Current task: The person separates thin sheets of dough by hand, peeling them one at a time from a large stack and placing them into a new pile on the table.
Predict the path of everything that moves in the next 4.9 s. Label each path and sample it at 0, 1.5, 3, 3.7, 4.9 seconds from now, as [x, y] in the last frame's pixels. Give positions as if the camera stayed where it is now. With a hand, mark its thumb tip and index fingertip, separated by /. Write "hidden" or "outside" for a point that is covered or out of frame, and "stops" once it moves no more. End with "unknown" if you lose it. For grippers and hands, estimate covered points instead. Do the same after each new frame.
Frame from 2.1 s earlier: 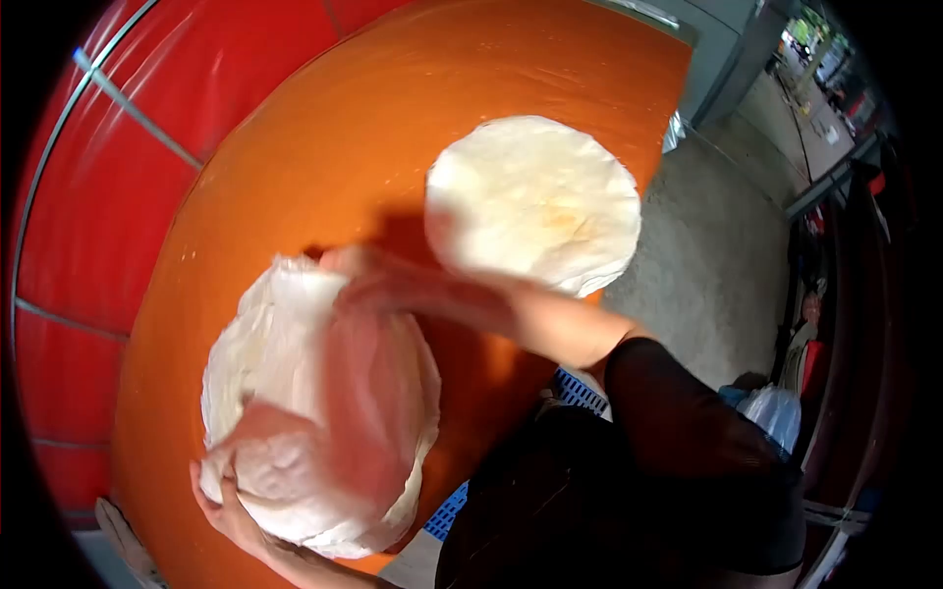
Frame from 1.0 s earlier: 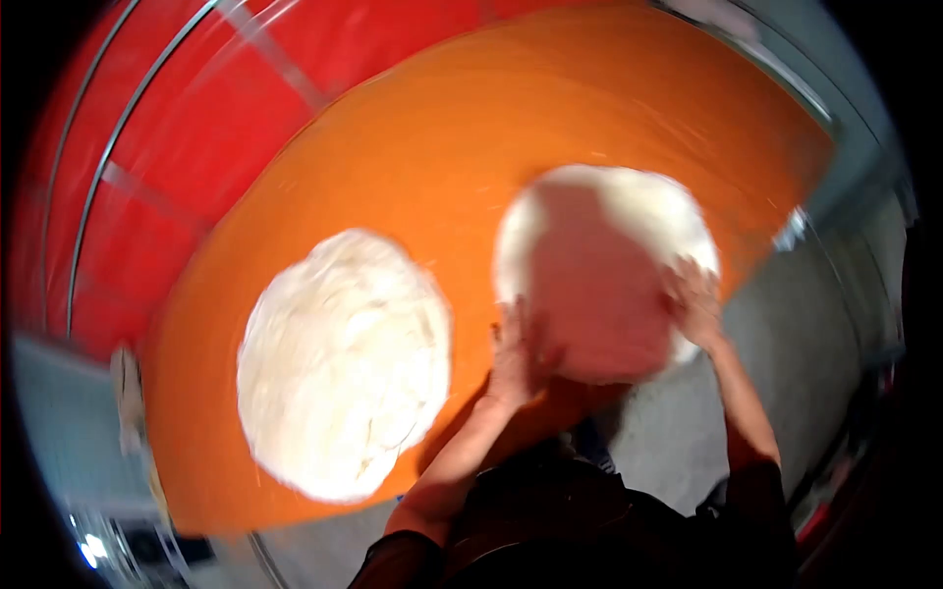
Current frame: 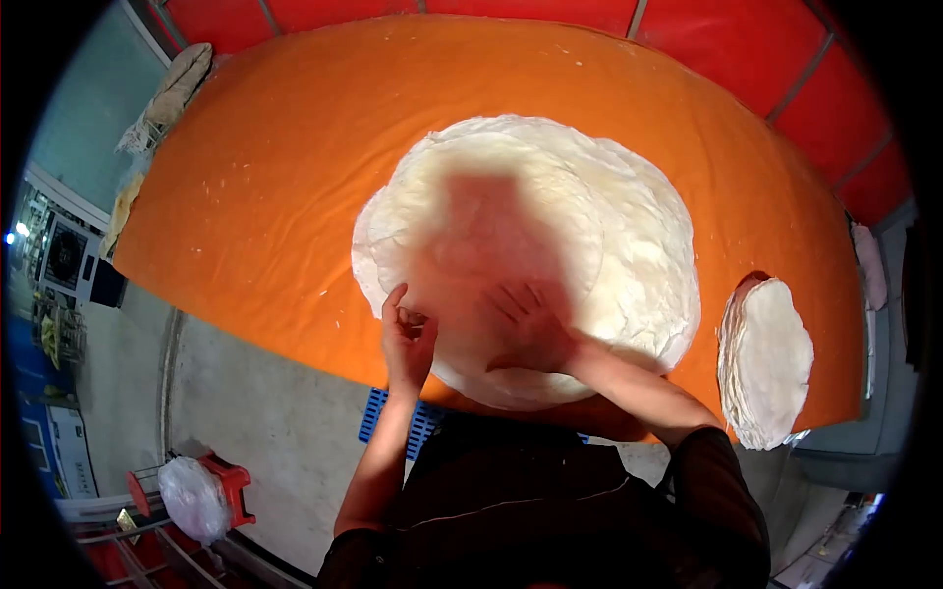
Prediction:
bunch of thin round dough sheets: [498, 258] [514, 212] [563, 214] [549, 192] [610, 218]
left hand: [434, 321]/[406, 288] [459, 300]/[459, 283] [485, 269]/[479, 253] [498, 243]/[509, 233] [509, 268]/[499, 254]
right hand: [494, 347]/[493, 298] [558, 258]/[544, 238] [536, 280]/[540, 250] [529, 258]/[525, 232] [636, 310]/[625, 295]

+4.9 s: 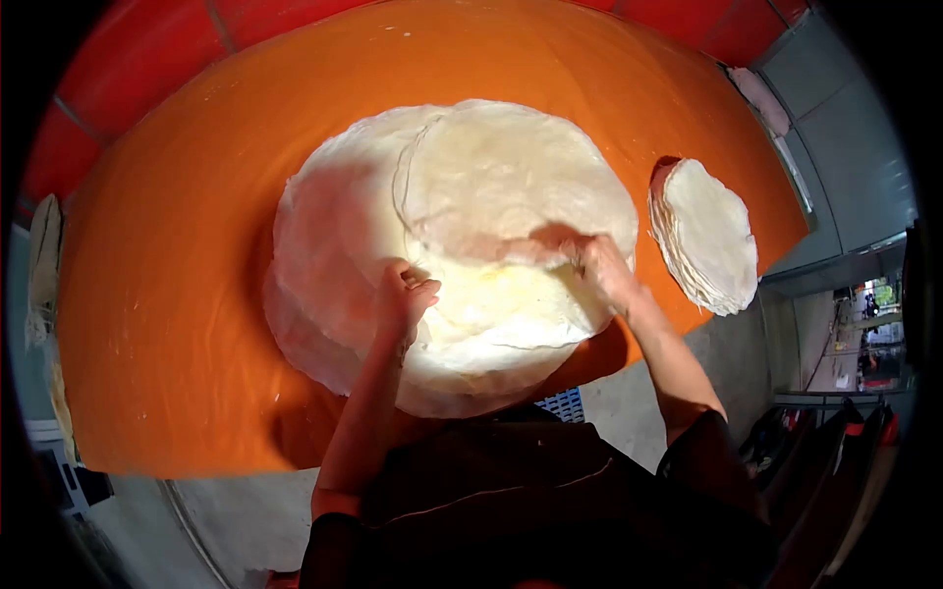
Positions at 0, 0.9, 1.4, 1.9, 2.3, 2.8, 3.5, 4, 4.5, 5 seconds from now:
bunch of thin round dough sheets: [513, 188] [519, 228] [475, 34] [508, 175] [512, 191] [465, 41] [449, 206] [444, 178] [453, 245] [459, 253]
left hand: [436, 285]/[418, 274] [488, 333]/[474, 292] [441, 337]/[424, 315] [479, 302]/[475, 282] [498, 299]/[494, 272] [429, 331]/[423, 326] [436, 317]/[429, 283] [400, 306]/[401, 315] [368, 318]/[414, 289] [458, 354]/[428, 290]
right hand: [577, 265]/[561, 257] [562, 320]/[557, 295] [608, 93]/[586, 69] [561, 252]/[543, 229] [555, 284]/[546, 247] [573, 69]/[578, 66] [476, 295]/[458, 265] [505, 234]/[463, 214] [508, 341]/[469, 310] [521, 349]/[504, 326]

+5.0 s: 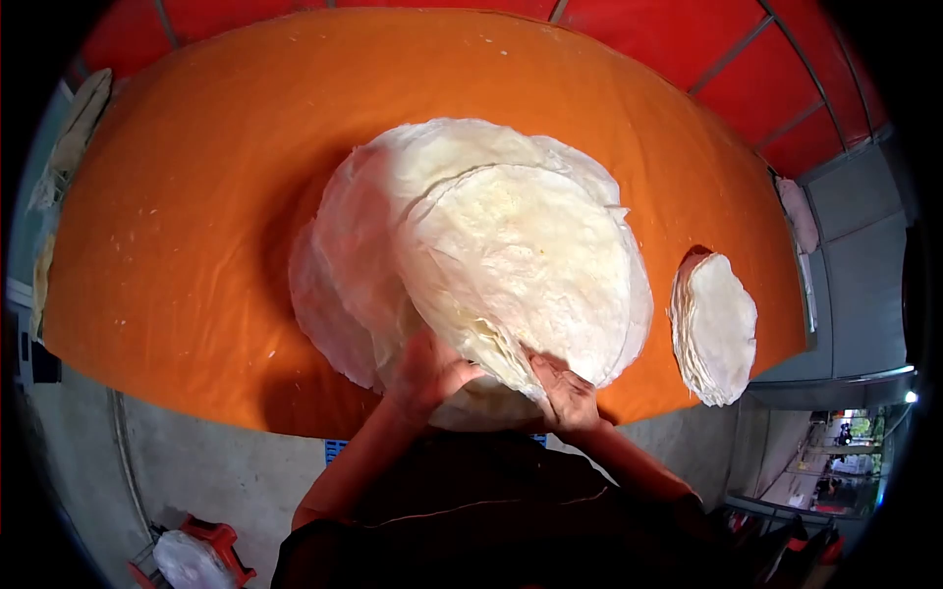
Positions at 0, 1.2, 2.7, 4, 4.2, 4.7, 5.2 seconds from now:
bunch of thin round dough sheets: [516, 277] [526, 295] [567, 300] [728, 303] [788, 318] [737, 339] [722, 326]
left hand: [487, 369]/[478, 301] [425, 308]/[412, 282] [465, 318]/[447, 295] [685, 253]/[675, 217] [763, 288]/[760, 261] [700, 331]/[693, 313] [688, 304]/[685, 296]
right hand: [539, 382]/[535, 356] [618, 296]/[618, 282] [644, 294]/[634, 286] [728, 316]/[736, 290] [789, 332]/[794, 317] [750, 352]/[752, 345] [742, 355]/[744, 347]

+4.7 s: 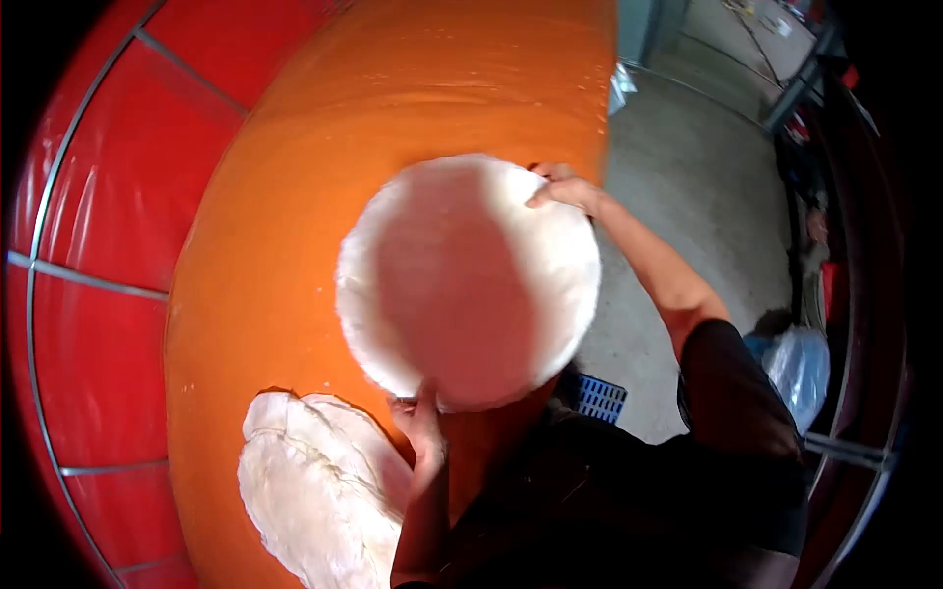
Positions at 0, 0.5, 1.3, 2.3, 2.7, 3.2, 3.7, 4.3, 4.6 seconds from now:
bunch of thin round dough sheets: [469, 280] [456, 285] [415, 344] stops
bunch of thin round dough sheets: hidden hidden [299, 529] [209, 561] [285, 542] [291, 551] [245, 577] [295, 574] [282, 568]
left hand: [421, 377]/[399, 373] [389, 368]/[382, 361] [342, 566]/[340, 567] [331, 564]/[330, 561] [333, 571]/[329, 567] [321, 580]/[316, 572] outside outside outside/[332, 581]
right hand: [532, 200]/[528, 176] [535, 208]/[531, 185] [316, 510]/[312, 515] [241, 563]/[232, 567] [334, 556]/[320, 559] [342, 548]/[325, 553] [277, 583]/[265, 584] outside [314, 580]/[309, 573]

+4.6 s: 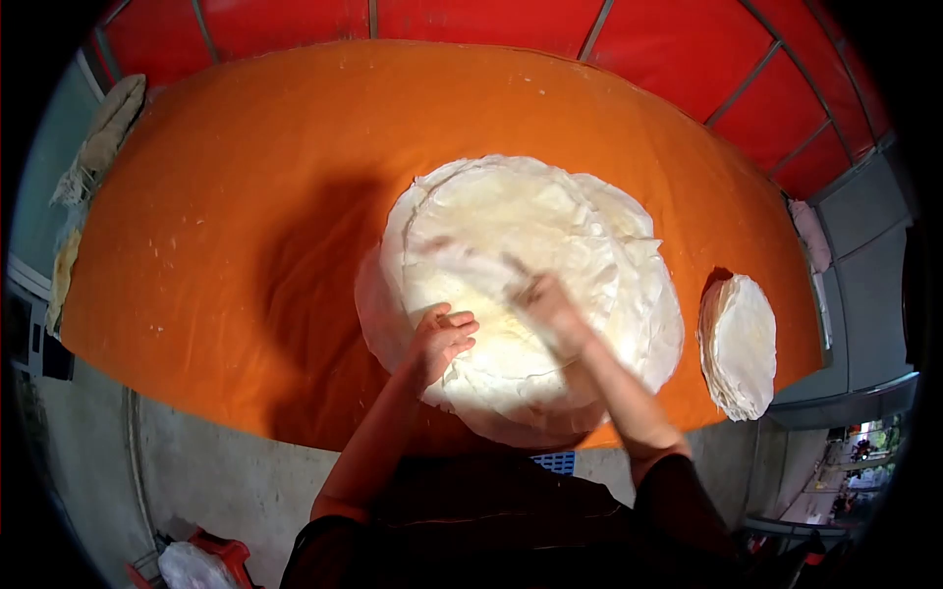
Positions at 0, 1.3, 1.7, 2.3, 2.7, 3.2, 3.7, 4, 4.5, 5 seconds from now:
bunch of thin round dough sheets: [508, 236] [515, 225] [578, 157] [553, 275] [550, 279] [647, 145] [626, 201] [607, 201] [705, 138] [550, 293]
left hand: [464, 329]/[455, 307] [428, 303]/[428, 298] [446, 314]/[445, 293] [471, 377]/[480, 358] [493, 383]/[500, 352] [492, 378]/[500, 340] [467, 341]/[441, 315] [470, 328]/[455, 318] [468, 328]/[459, 313] [453, 316]/[472, 324]
right hand: [514, 292]/[515, 280] [550, 252]/[539, 220] [632, 215]/[604, 184] [533, 355]/[526, 324] [530, 371]/[539, 338] [721, 156]/[726, 158] [673, 218]/[681, 218] [623, 285]/[606, 274] [735, 155]/[728, 139] [554, 360]/[558, 365]

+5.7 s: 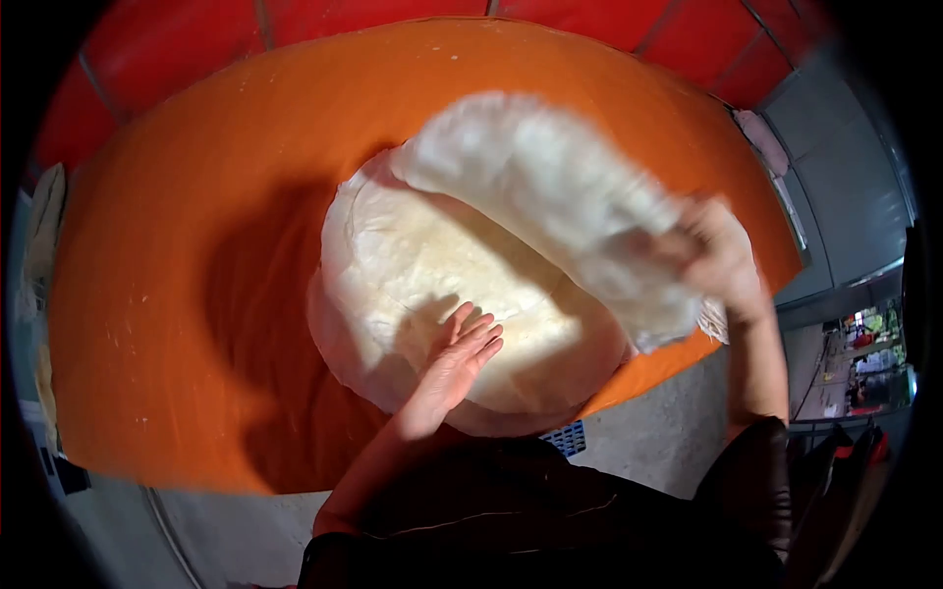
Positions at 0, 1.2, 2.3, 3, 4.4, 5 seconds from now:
bunch of thin round dough sheets: [557, 206] [572, 304] [561, 297] [740, 272] [727, 267] [727, 267]
thin round dough sheet: hidden hidden hidden hidden [545, 228] [497, 235]
left hand: [472, 330]/[472, 304] [460, 277]/[463, 268] [447, 274]/[431, 242] [725, 268]/[715, 247] [637, 256]/[618, 239] [488, 348]/[482, 327]
right hand: [649, 247]/[629, 210] [646, 301]/[639, 282] [635, 321]/[644, 316] [769, 268]/[771, 262] [783, 266]/[781, 259] [504, 304]/[494, 283]

